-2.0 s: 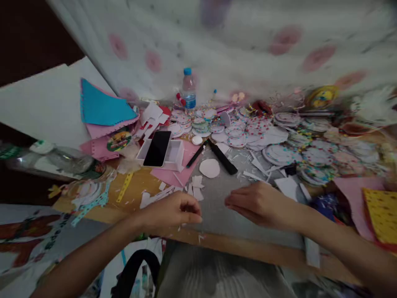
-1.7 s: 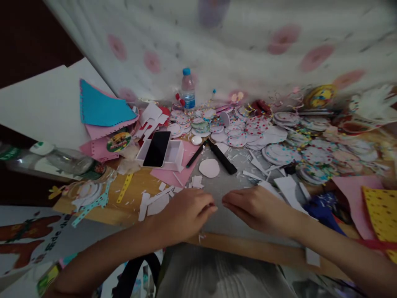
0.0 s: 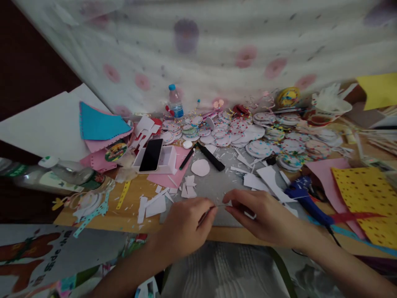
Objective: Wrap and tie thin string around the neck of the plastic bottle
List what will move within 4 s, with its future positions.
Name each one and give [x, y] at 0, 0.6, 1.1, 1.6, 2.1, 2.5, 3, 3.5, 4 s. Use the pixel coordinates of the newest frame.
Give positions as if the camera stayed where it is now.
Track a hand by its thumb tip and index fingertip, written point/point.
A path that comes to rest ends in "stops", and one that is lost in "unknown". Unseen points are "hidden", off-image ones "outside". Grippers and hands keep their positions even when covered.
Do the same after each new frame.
thin pale string: [220, 206] [210, 198] [215, 187] [216, 178] [211, 177] [210, 181] [212, 184] [215, 193] [213, 191]
left hand: [213, 210]/[215, 216] [196, 207]/[208, 210] [212, 190]/[214, 200] [210, 178]/[207, 188] [206, 178]/[204, 186] [205, 181]/[207, 189] [205, 184]/[209, 191] [203, 194]/[209, 202] [202, 193]/[208, 197]
right hand: [230, 209]/[225, 206] [216, 198]/[214, 203] [225, 186]/[220, 194] [225, 176]/[224, 185] [219, 177]/[219, 184] [216, 182]/[214, 184] [217, 184]/[224, 191] [218, 193]/[225, 201] [220, 194]/[229, 204]

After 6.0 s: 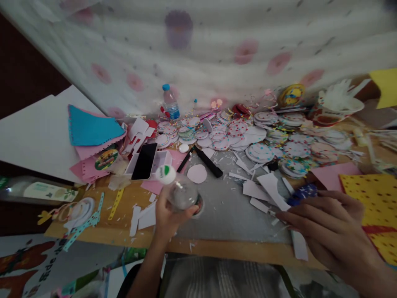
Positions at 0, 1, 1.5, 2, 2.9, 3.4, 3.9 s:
clear plastic bottle with green label and white cap: [183, 195] [210, 192] [210, 192] [210, 192] [210, 192] [210, 193] [215, 192]
thin pale string: [275, 214] [256, 183] [267, 195] [285, 212] [252, 217] [262, 217] [275, 218]
left hand: [193, 204]/[179, 186] [172, 218]/[184, 223] [179, 212]/[189, 218] [178, 214]/[187, 224] [178, 207]/[187, 208] [191, 203]/[202, 186] [200, 182]/[220, 188]
right hand: [292, 219]/[275, 217] [268, 191]/[260, 183] unknown

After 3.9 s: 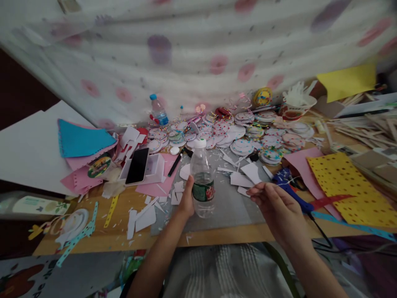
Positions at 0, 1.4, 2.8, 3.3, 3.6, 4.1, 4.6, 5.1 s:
clear plastic bottle with green label and white cap: [202, 182] [187, 203] [185, 210] [208, 211] [208, 195] [206, 189] stops
thin pale string: [251, 195] hidden [220, 195] [204, 171] [197, 172] [204, 183] [204, 188] [203, 189]
left hand: [189, 175]/[208, 180] [170, 196]/[200, 207] [167, 202]/[190, 205] [206, 218]/[195, 211] [207, 197]/[197, 193] [206, 193]/[195, 191] [205, 189]/[195, 188] [204, 190]/[194, 189]

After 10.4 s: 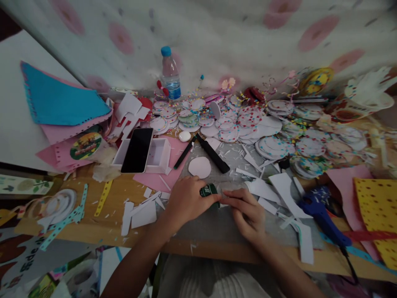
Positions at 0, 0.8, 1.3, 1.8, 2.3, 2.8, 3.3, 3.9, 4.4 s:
clear plastic bottle with green label and white cap: [220, 195] [220, 196] [220, 195] [220, 194] [221, 196] [223, 198] [223, 198] [222, 195] [206, 200]
thin pale string: [220, 197] [220, 198] [220, 198] [219, 197] [223, 196] [222, 198] [221, 197] [223, 189] [212, 187]
left hand: [220, 195]/[209, 191] [219, 194]/[210, 194] [219, 193]/[209, 194] [218, 191]/[209, 193] [224, 197]/[207, 192] [221, 210]/[209, 191] [224, 208]/[209, 191] [227, 206]/[207, 190] [221, 195]/[207, 190]
right hand: [236, 204]/[220, 202] [235, 206]/[219, 203] [235, 207]/[219, 203] [235, 205]/[219, 202] [236, 204]/[222, 204] [237, 206]/[226, 206] [235, 207]/[222, 203] [241, 192]/[244, 192] [233, 184]/[221, 189]

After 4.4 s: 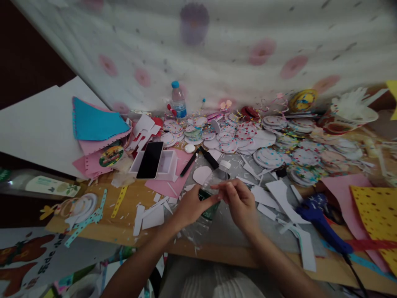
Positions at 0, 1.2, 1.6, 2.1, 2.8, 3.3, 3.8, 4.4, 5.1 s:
clear plastic bottle with green label and white cap: [208, 201] [208, 221] [209, 223] [207, 220] [206, 222] [203, 230] [203, 232] [204, 237] hidden
thin pale string: [213, 189] [217, 208] [219, 209] [213, 204] [214, 209] [213, 216] [213, 219] [217, 228] [215, 225]
left hand: [220, 196]/[209, 194] [212, 203]/[213, 210] [210, 203]/[213, 211] [204, 195]/[213, 210] [200, 199]/[211, 208] [195, 203]/[221, 213] [191, 206]/[223, 213] [190, 211]/[219, 212] unknown
right hand: [228, 184]/[219, 190] [232, 206]/[222, 208] [232, 205]/[226, 206] [224, 204]/[218, 209] [226, 210]/[234, 220] [222, 219]/[232, 224] [225, 223]/[238, 234] [222, 230]/[239, 238] [226, 226]/[240, 241]

